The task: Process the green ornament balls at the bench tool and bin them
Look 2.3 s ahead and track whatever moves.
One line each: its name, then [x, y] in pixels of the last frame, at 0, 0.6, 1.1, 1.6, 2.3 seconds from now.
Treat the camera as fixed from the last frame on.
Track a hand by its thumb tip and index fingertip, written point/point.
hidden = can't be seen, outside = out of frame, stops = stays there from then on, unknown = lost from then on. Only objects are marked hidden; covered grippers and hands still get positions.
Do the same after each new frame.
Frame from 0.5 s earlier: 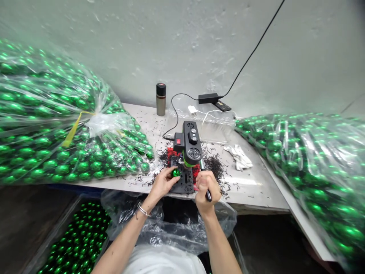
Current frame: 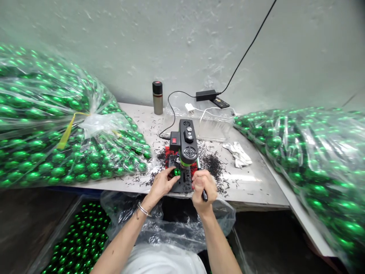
right hand: [198, 178]/[194, 189] [198, 179]/[194, 189] [197, 180]/[193, 189] [196, 187]/[190, 191] [202, 177]/[197, 189]

